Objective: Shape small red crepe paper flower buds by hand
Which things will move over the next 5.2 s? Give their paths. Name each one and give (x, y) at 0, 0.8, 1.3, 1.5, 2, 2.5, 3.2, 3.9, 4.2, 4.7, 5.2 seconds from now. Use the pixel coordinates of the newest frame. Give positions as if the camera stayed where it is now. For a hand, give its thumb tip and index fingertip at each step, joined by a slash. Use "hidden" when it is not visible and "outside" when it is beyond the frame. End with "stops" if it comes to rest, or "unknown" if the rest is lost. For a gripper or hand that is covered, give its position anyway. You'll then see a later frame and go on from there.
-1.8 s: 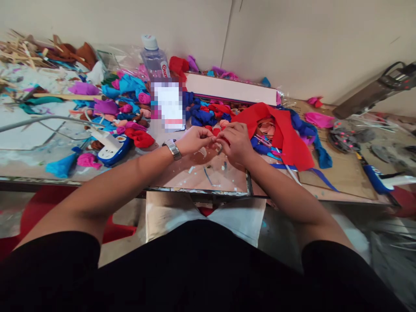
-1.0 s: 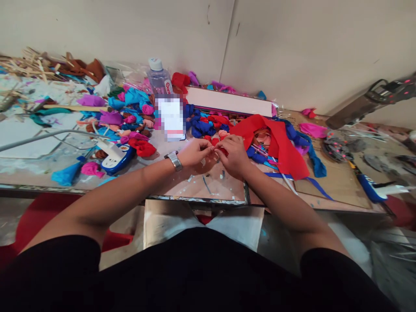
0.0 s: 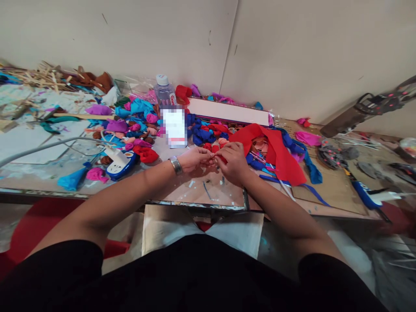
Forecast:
left hand: (220, 155)/(214, 160) (215, 156)/(213, 158) (217, 154)/(213, 157) (216, 154)/(214, 157) (216, 152)/(214, 155) (218, 152)/(215, 151) (219, 152)/(216, 152) stops

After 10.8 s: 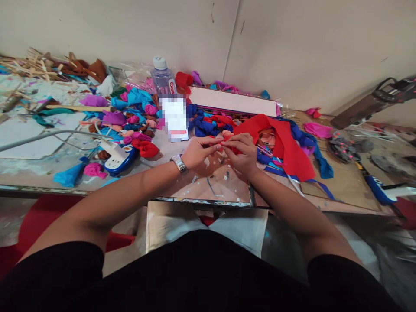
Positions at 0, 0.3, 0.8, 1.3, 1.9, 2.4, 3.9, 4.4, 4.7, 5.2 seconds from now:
left hand: (223, 147)/(224, 144) (223, 147)/(220, 146) (222, 143)/(219, 144) (224, 147)/(222, 146) (224, 148)/(225, 145) (222, 143)/(222, 144) (226, 150)/(221, 151) (224, 151)/(219, 153) stops

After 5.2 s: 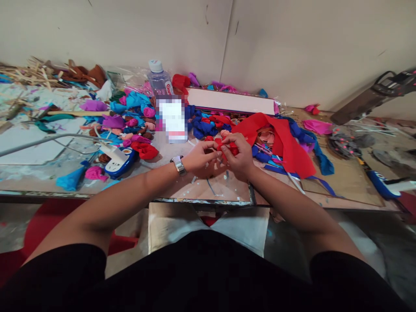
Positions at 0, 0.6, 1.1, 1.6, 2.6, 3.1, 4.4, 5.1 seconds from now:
left hand: (224, 154)/(219, 155) (220, 148)/(219, 144) (221, 147)/(219, 145) stops

